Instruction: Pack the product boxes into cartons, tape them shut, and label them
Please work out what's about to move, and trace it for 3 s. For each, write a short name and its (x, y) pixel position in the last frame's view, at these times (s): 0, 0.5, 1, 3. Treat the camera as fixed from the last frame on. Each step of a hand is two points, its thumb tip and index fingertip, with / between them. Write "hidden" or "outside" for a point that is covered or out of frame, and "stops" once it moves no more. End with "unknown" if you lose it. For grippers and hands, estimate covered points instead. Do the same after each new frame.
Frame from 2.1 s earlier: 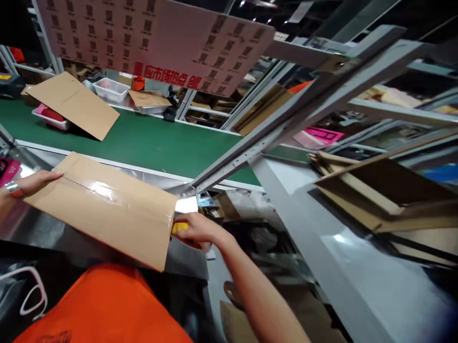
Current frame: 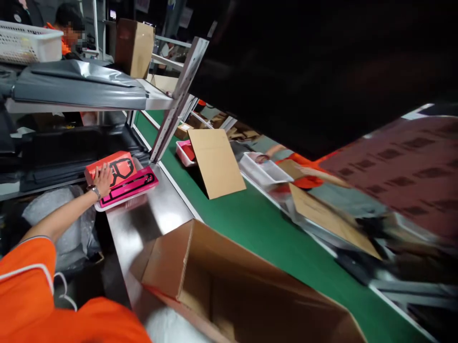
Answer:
brown cardboard carton: hidden hidden (234, 300) (230, 332)
red product box with goggles picture: (112, 171) (111, 170) (157, 151) (193, 290)
flat pink product box: (129, 188) (129, 188) (129, 188) (135, 179)
left hand: (109, 188)/(110, 167) (111, 187)/(111, 163) (147, 198)/(137, 141) (131, 193)/(129, 178)

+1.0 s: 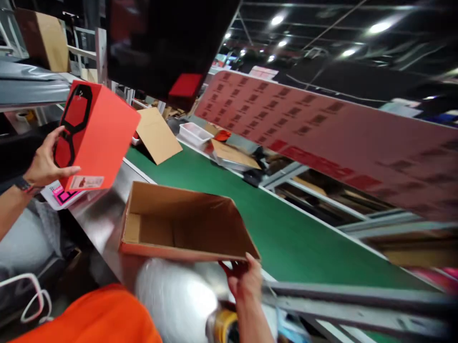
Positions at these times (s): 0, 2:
brown cardboard carton: (185, 227) (188, 248)
red product box with goggles picture: (94, 136) (157, 233)
flat pink product box: (63, 194) (91, 172)
left hand: (81, 166)/(63, 127) (91, 184)/(86, 172)

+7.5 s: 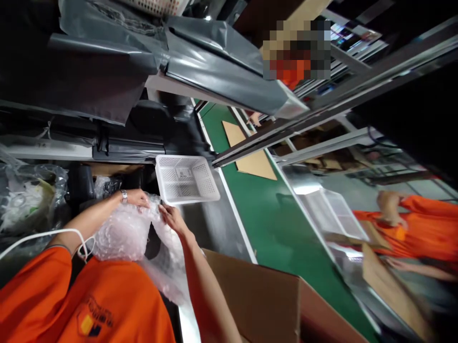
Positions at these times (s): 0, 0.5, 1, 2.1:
bubble wrap sheet: (169, 257) (174, 267) (179, 277) (159, 283)
bubble wrap roll: (122, 232) (122, 229) (121, 218) (126, 204)
left hand: (150, 211)/(144, 210) (141, 207)/(133, 210) (127, 246)/(137, 210) (105, 211)/(122, 204)

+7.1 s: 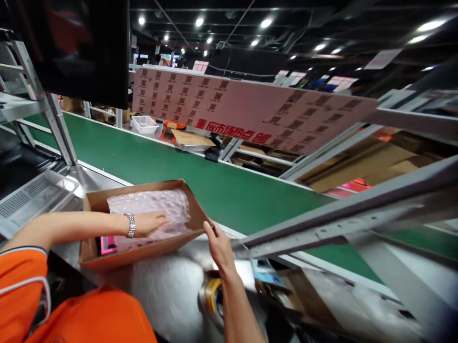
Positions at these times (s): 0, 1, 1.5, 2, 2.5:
brown cardboard carton: (142, 227) (144, 249) (141, 247) (142, 249) (145, 250)
bubble wrap sheet: (150, 213) (128, 254) (127, 243) (131, 244) (130, 228)
left hand: (159, 230)/(167, 218) (119, 237)/(125, 214) (107, 256)/(106, 210) unknown
right hand: (206, 221)/(203, 216) (147, 271)/(139, 249) (134, 274)/(122, 254) (139, 254)/(126, 245) (148, 280)/(128, 241)

